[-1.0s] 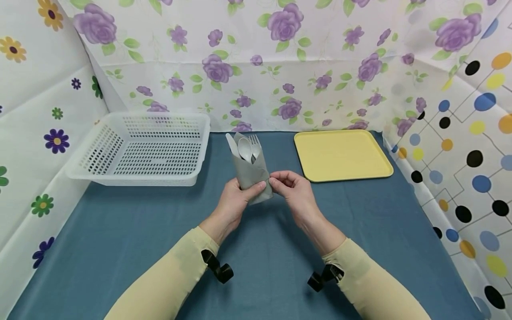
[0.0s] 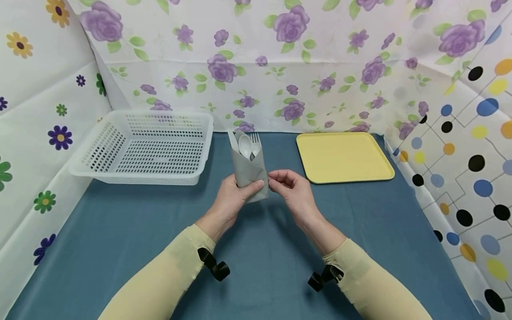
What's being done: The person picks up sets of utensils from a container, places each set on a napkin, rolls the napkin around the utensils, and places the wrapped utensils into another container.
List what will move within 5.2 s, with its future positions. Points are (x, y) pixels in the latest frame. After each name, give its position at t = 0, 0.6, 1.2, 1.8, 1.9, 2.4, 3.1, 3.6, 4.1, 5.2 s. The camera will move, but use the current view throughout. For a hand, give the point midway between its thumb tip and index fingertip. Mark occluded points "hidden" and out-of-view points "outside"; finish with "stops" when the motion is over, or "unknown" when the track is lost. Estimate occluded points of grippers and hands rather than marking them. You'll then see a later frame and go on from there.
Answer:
gray napkin-wrapped white utensil set: (250, 166) (244, 164) (243, 163) (234, 158) (230, 155) (207, 146) (173, 134) (156, 135) (161, 139) (182, 151)
left hand: (257, 177) (253, 173) (250, 172) (240, 166) (236, 164) (213, 156) (181, 146) (162, 146) (164, 151) (179, 163)
right hand: (266, 178) (259, 177) (258, 178) (254, 178) (252, 178) (240, 179) (215, 179) (202, 183) stops

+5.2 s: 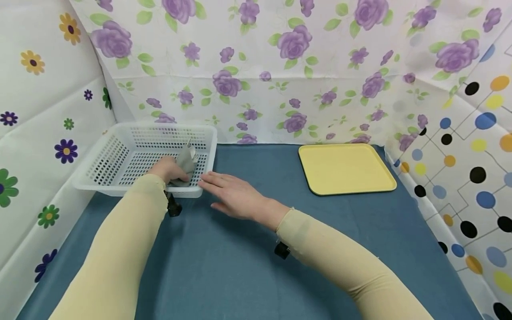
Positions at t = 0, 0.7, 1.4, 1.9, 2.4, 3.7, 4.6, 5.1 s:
gray napkin-wrapped white utensil set: (186, 162) (188, 163) (191, 165) (192, 166) (191, 168) (192, 168) (194, 167) (198, 167)
left hand: (183, 174) (186, 173) (188, 173) (184, 166) (183, 170) (189, 175) (191, 173) (193, 177)

